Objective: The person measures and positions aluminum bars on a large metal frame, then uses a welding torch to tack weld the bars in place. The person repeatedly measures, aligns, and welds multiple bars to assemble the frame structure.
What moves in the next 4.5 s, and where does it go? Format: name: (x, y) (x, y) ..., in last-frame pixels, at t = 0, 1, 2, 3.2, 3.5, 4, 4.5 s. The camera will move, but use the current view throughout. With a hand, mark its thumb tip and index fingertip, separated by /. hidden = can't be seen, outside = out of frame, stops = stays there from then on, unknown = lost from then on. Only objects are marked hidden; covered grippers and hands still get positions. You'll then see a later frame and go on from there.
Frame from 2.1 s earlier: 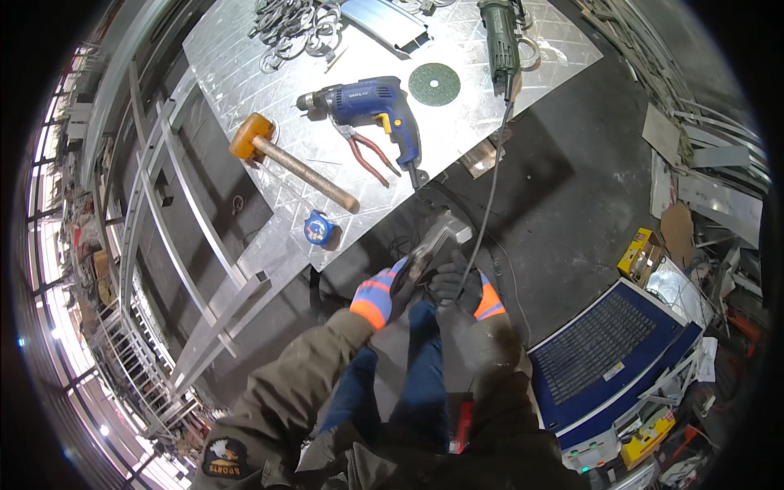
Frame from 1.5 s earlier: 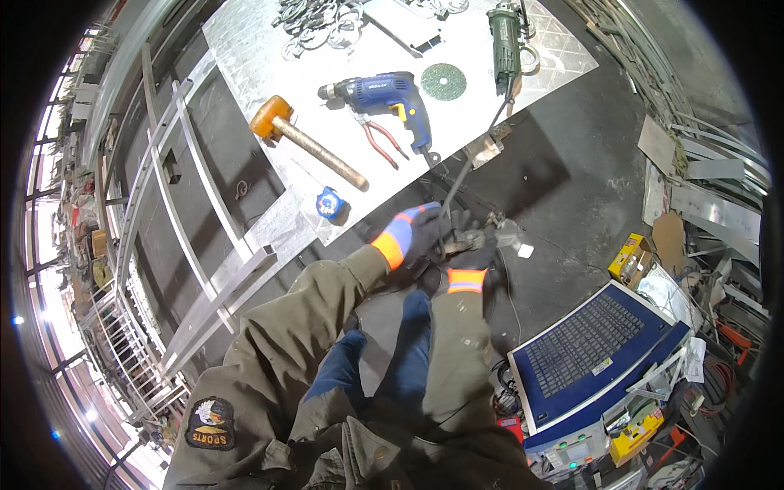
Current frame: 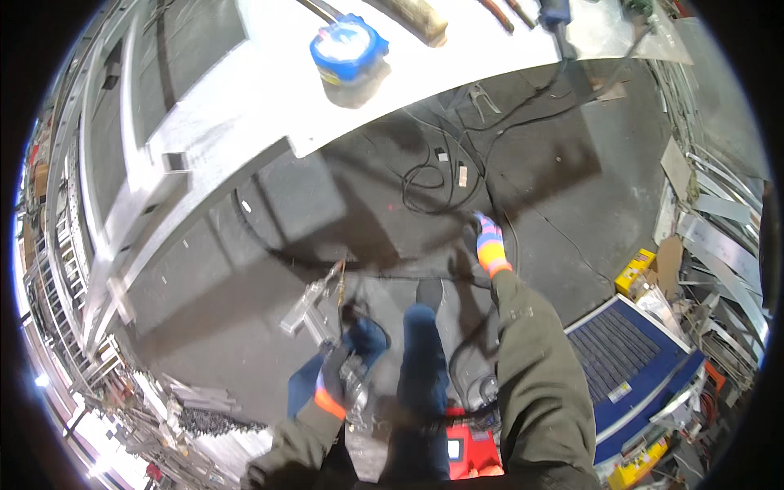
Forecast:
handheld welding torch: (318, 325) (261, 356) (186, 487) (57, 379) (65, 345) (50, 380) (87, 435)
blue tape measure: (347, 51) (347, 51) (347, 51) (347, 51) (420, 55) (129, 285) (96, 355)
left hand: (338, 346)/(347, 361) (324, 353)/(337, 352) (206, 456)/(209, 454) (102, 396)/(108, 405) (107, 373)/(110, 373) (93, 397)/(99, 396) (111, 433)/(111, 429)
right hand: (478, 228)/(475, 213) (418, 188)/(410, 171) (125, 476)/(125, 475) (167, 335)/(161, 316) (394, 79)/(422, 36) (230, 152)/(243, 116) (101, 360)/(101, 349)

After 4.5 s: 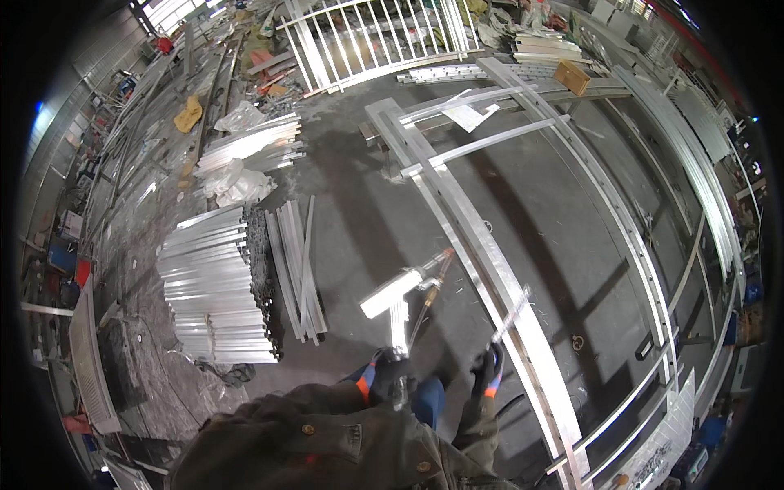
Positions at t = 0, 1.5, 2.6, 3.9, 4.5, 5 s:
handheld welding torch: (399, 312) (489, 233) (475, 221) stops
blue tape measure: (494, 345) (307, 202) (371, 205) stops
aluminum square bar: (488, 141) (488, 141) (471, 156) stops
left hand: (407, 381)/(411, 378) (465, 238)/(465, 236) (434, 170)/(437, 178) (439, 165)/(436, 179) (430, 171)/(436, 178) (430, 174)/(436, 178)
right hand: (486, 354)/(491, 345) (308, 214)/(313, 220) (372, 208)/(366, 213) stops

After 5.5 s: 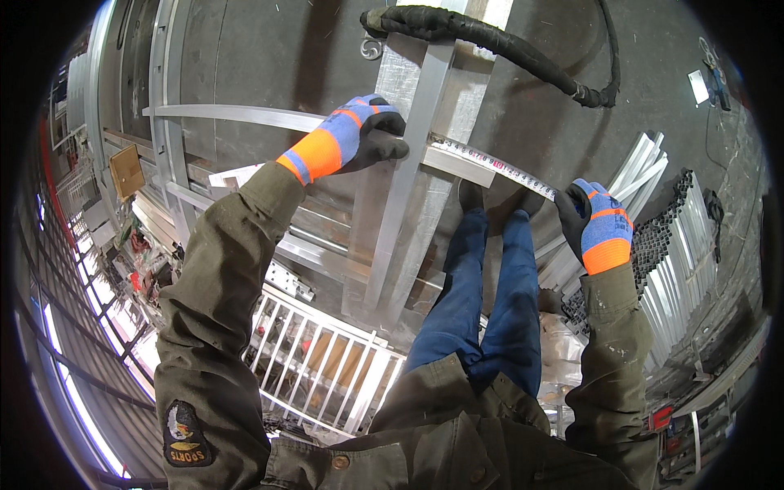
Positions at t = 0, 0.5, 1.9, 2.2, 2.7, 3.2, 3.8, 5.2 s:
handheld welding torch: (394, 22) (394, 22) (394, 22) (394, 22) (394, 22) (354, 36) (734, 138) (472, 277)
blue tape measure: (567, 201) (567, 200) (403, 301) (402, 298) (395, 299) stops
aluminum square bar: (300, 121) (298, 122) (277, 113) stops
left hand: (400, 150)/(397, 132) (390, 147)/(400, 132) (425, 137)/(409, 125) (424, 144)/(411, 129) (427, 154)/(418, 135) (430, 162)/(421, 141) (424, 144)/(415, 125) (407, 147)/(387, 133)
right hand: (560, 196)/(572, 192) (558, 197)/(570, 193) (410, 308)/(393, 295) (414, 305)/(399, 288) (375, 65)/(373, 21) (365, 50)/(374, 46) (566, 346)/(568, 228) (478, 326)/(419, 313)

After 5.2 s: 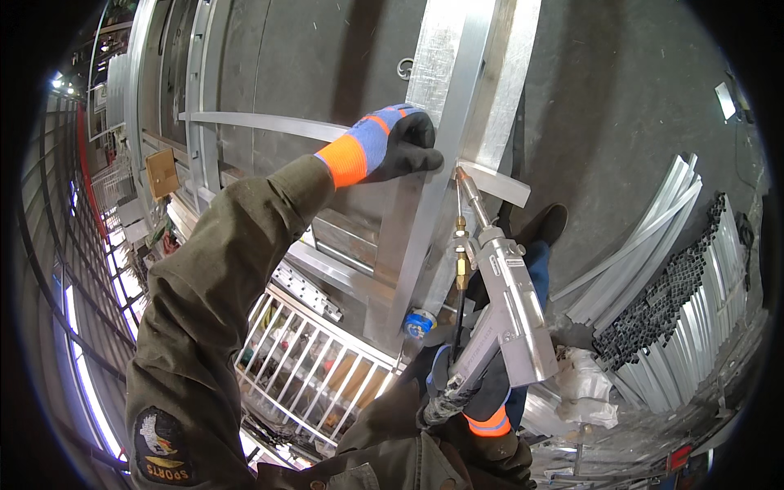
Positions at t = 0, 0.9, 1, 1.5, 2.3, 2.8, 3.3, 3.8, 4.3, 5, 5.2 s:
handheld welding torch: (502, 306) (500, 307) (500, 307) (495, 313) (468, 329) (354, 390) (365, 360) (367, 318) (358, 314) (355, 312) (351, 308)
blue tape measure: (419, 323) (419, 323) (419, 323) (419, 323) (419, 323) (420, 323) (437, 314) (508, 377) (560, 361) (552, 360) (508, 397)
left hand: (438, 163)/(418, 148) (435, 161)/(420, 147) (434, 160)/(418, 147) (433, 159)/(418, 145) (484, 444)/(495, 410) (427, 439)/(429, 442) (425, 404)/(420, 395) (425, 356)/(426, 353) (412, 358)/(407, 357) (404, 342)/(407, 340) (399, 333)/(402, 328)
right hand: (504, 359)/(443, 341) (499, 343)/(459, 327) (500, 342)/(459, 326) (513, 357)/(470, 339) (465, 393)/(447, 353) (434, 339)/(415, 333) (451, 332)/(431, 329) (496, 385)/(491, 342) (571, 339)/(537, 285) (558, 328)/(511, 283) (505, 384)/(481, 343)

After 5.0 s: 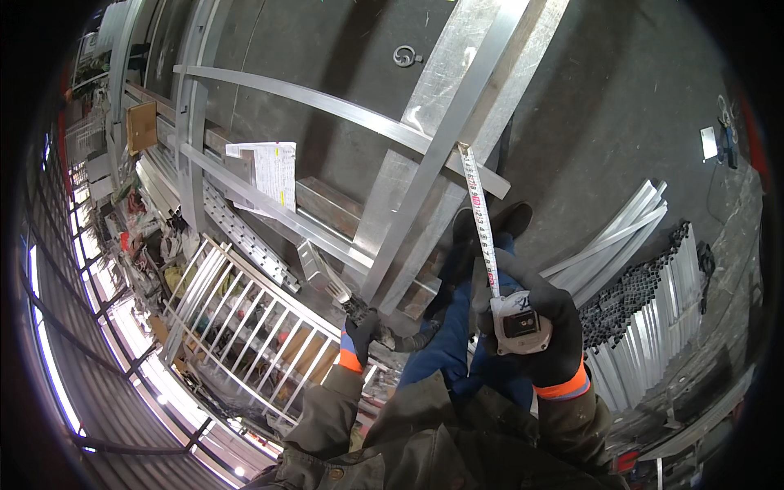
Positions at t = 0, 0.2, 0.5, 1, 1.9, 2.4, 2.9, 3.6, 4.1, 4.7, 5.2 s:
handheld welding torch: (328, 279) (326, 275) (326, 273) (330, 267) (348, 265) (339, 280) (347, 259) (331, 340) hidden hidden hidden
blue tape measure: (521, 325) (481, 356) (467, 361) (486, 188) (515, 142) (535, 182) (536, 132) (499, 142) hidden hidden hidden
left hand: (371, 313)/(373, 312) (368, 303)/(370, 299) (371, 298)/(372, 300) (376, 296)/(375, 297) (383, 290)/(382, 293) (379, 304)/(371, 301) (387, 293)/(366, 289) (401, 364)/(374, 353) unknown
right hand: (530, 294)/(488, 259) (481, 343)/(458, 308) (467, 347)/(469, 312) (479, 171)/(475, 155) (484, 135)/(495, 124) (508, 175)/(512, 165) (498, 150)/(515, 124) (485, 138)/(487, 128) unknown

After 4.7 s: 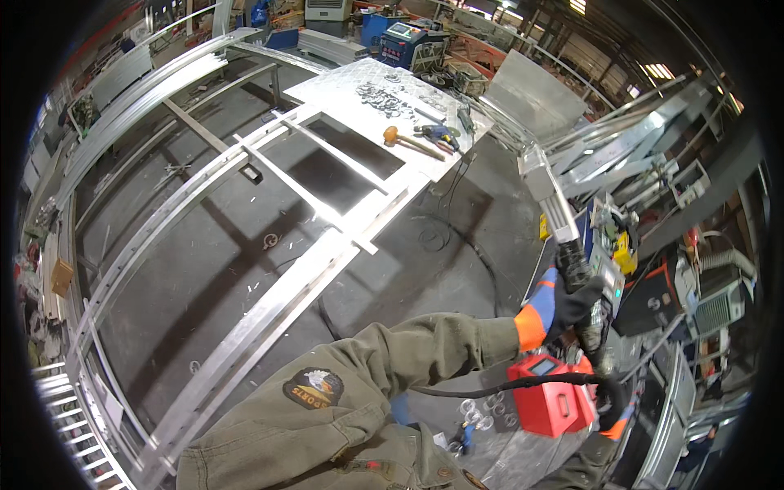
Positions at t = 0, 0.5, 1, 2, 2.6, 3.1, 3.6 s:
handheld welding torch: (551, 208) (482, 165) (427, 123) hidden hidden hidden hidden
left hand: (592, 284)/(583, 275) (492, 189)/(490, 194) (439, 136)/(434, 138) (441, 288)/(439, 292) (421, 394)/(419, 389) (403, 420)/(404, 415) (360, 465)/(363, 458)
right hand: (594, 391)/(596, 383) (522, 287)/(523, 285) (496, 203)/(503, 204) (391, 204)/(389, 207) (335, 315)/(326, 310) (204, 424)/(196, 423) (184, 449)/(179, 439)

